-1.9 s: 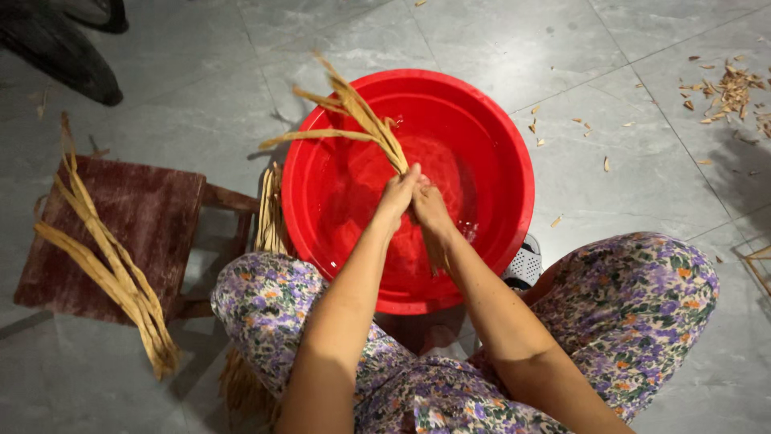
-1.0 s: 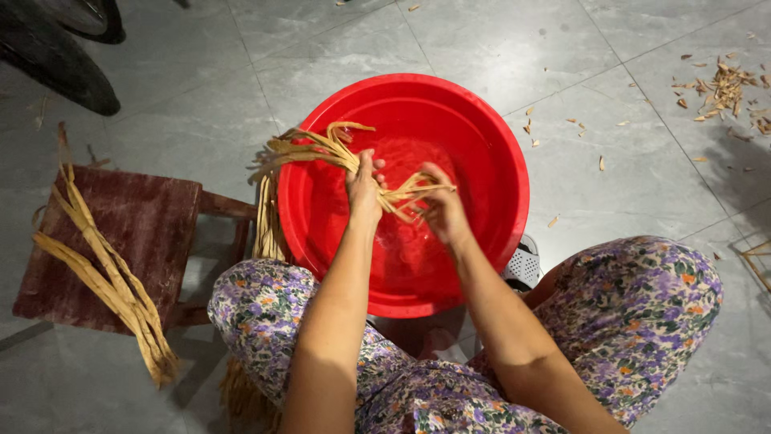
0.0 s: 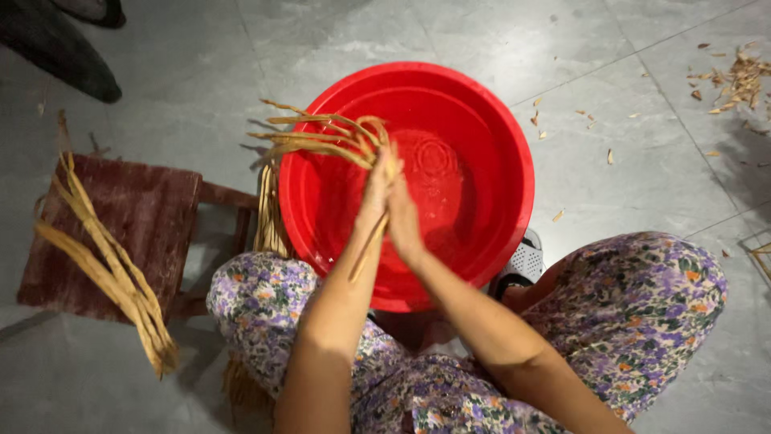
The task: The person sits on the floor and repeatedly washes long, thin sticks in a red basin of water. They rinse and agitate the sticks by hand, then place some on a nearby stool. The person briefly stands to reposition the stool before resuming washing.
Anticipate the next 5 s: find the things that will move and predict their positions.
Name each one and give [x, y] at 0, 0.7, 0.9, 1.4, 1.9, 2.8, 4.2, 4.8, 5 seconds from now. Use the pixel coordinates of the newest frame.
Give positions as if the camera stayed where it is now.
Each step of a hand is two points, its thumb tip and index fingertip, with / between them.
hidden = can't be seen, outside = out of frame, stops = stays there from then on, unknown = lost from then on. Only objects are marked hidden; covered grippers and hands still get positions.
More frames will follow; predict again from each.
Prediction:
bundle of long tan dried stalks: [376, 157] [372, 164] [397, 180] [405, 176] [431, 171] [407, 169] [428, 174] [426, 175] [436, 189]
left hand: [384, 151]/[391, 141] [384, 151]/[404, 147] [420, 165]/[433, 165] [439, 188]/[437, 205] [418, 179]/[431, 193] [404, 166]/[417, 160] [413, 157]/[418, 145] [423, 163]/[436, 156] [452, 194]/[454, 184]
right hand: [393, 185]/[401, 155] [394, 178]/[402, 148] [422, 158]/[433, 132] [428, 163]/[408, 176] [418, 167]/[415, 181] [404, 169]/[403, 161] [430, 150]/[425, 156] [427, 149]/[421, 149] [434, 149]/[441, 121]

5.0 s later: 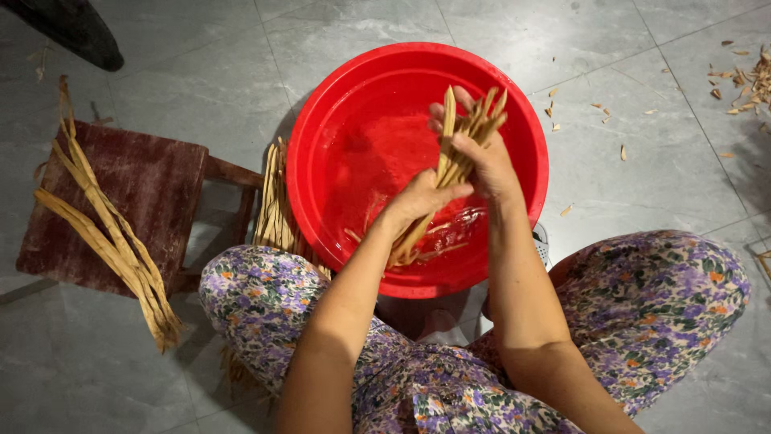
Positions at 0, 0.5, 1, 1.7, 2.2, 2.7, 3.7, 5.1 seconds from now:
bundle of long tan dried stalks: [447, 176] [474, 168] [428, 151] [412, 163] [411, 149] [389, 139] [463, 165] [388, 178]
left hand: [463, 183]/[464, 172] [427, 183]/[425, 179] [424, 165]/[415, 144] [408, 197]/[409, 218] [392, 165]/[421, 166] [398, 125]/[393, 114] [452, 197]/[447, 195] [397, 208]/[402, 200]
right hand: [449, 134]/[456, 106] [628, 110]/[592, 129] [501, 138]/[512, 135] [462, 178]/[437, 192] [457, 149]/[447, 156] [468, 140]/[447, 133] [491, 105]/[475, 102] [400, 181]/[389, 192]

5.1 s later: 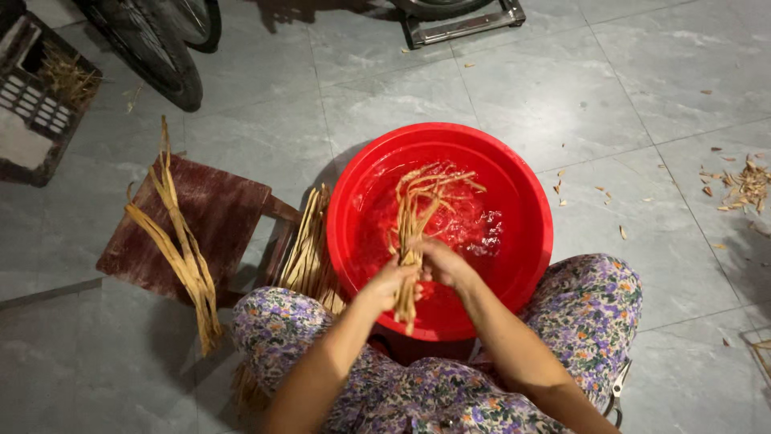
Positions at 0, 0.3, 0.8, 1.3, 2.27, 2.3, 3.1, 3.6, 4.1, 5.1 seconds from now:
bundle of long tan dried stalks: [411, 229] [411, 231] [428, 255] [407, 219] [430, 222] [428, 226] [407, 193] [412, 200] [399, 211] [426, 221]
left hand: [416, 256]/[420, 250] [417, 268]/[413, 258] [405, 279]/[413, 272] [407, 245]/[413, 238] [421, 257]/[422, 250] [425, 261]/[425, 254] [410, 227]/[394, 202] [386, 265]/[366, 235] [432, 293]/[426, 283] [409, 244]/[411, 246]
right hand: [421, 233]/[410, 241] [403, 241]/[398, 249] [494, 198]/[468, 200] [436, 214]/[413, 235] [419, 220]/[410, 235] [419, 228]/[410, 240] [440, 241]/[434, 243] [464, 246]/[466, 240] [408, 265]/[402, 259] [455, 217]/[432, 227]

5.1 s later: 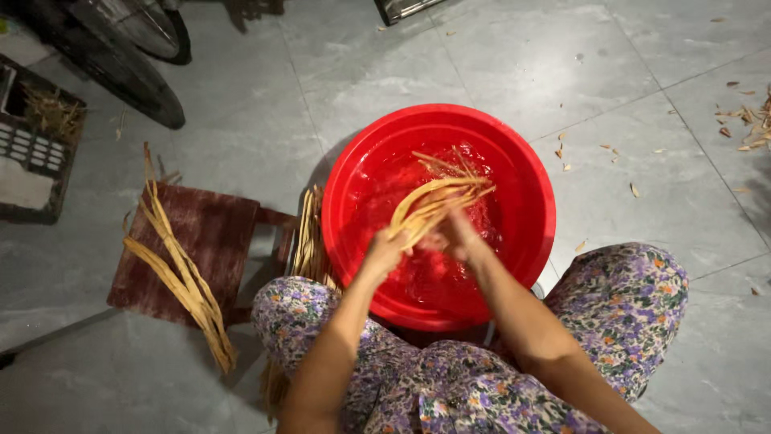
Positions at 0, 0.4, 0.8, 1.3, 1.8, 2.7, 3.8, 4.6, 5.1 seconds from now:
bundle of long tan dried stalks: [424, 207] [458, 246] [400, 199] [443, 249] [416, 213] [427, 226] [418, 196] [450, 236] [415, 215]
left hand: [410, 233]/[413, 235] [442, 275]/[448, 278] [387, 242]/[394, 249] [414, 283]/[421, 288] [425, 250]/[429, 256] [449, 272]/[447, 293] [407, 251]/[404, 256] [439, 270]/[434, 267] [416, 245]/[419, 257]
right hand: [453, 199]/[432, 213] [478, 197]/[473, 197] [465, 200]/[440, 213] [490, 194]/[480, 199] [422, 224]/[409, 228] [420, 233]/[415, 228] [477, 228]/[493, 219] [461, 189]/[450, 185] [435, 206]/[419, 214]

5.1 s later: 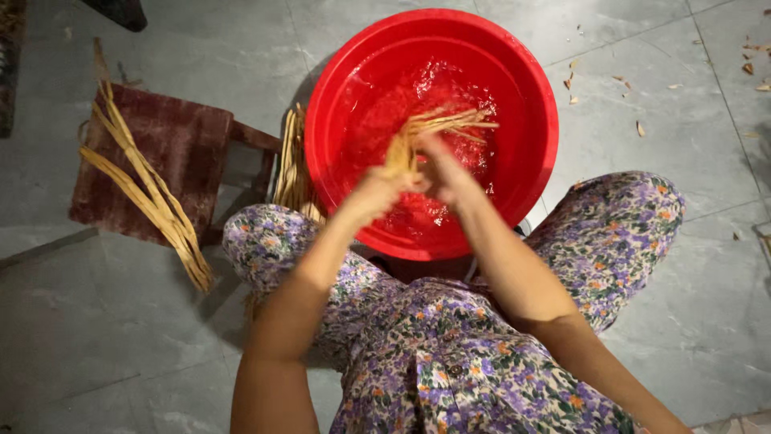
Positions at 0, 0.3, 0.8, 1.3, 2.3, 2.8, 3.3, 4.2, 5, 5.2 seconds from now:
bundle of long tan dried stalks: [407, 142] [441, 176] [404, 104] [449, 163] [462, 117] [453, 124] [448, 123] [444, 116] [430, 114] [441, 124]
left hand: [407, 174]/[409, 187] [436, 219]/[434, 226] [364, 175]/[369, 182] [436, 216]/[436, 218] [427, 207]/[423, 185] [428, 159]/[428, 167] [427, 165]/[427, 141] [409, 136]/[411, 144] [432, 131]/[438, 136] [442, 146]/[441, 151]
right hand: [429, 133]/[412, 144] [445, 128]/[443, 113] [523, 96]/[482, 102] [446, 137]/[442, 133] [452, 116]/[446, 100] [470, 86]/[462, 80] [463, 87]/[458, 79] [590, 28]/[536, 43] [458, 90]/[450, 73] [439, 101]/[434, 101]

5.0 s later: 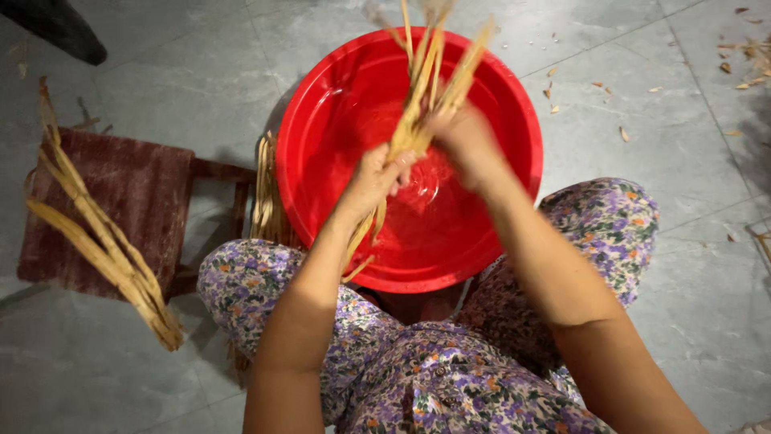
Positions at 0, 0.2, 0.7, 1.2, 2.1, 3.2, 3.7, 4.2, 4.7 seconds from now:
bundle of long tan dried stalks: [407, 139] [420, 147] [362, 118] [334, 86] [378, 133] [395, 143] [396, 146] [407, 147] [408, 138]
left hand: [410, 155]/[418, 159] [423, 169]/[422, 174] [378, 128]/[384, 127] [355, 122]/[336, 97] [391, 184]/[367, 177] [404, 212]/[404, 206] [392, 194]/[395, 196] [396, 194]/[393, 199] [413, 172]/[415, 171]
right hand: [434, 113]/[424, 95] [415, 124]/[410, 123] [379, 149]/[374, 113] [378, 173]/[377, 169] [392, 205]/[390, 211] [397, 196]/[397, 205] [409, 189]/[409, 191] [409, 211]/[410, 209] [406, 224]/[403, 229]

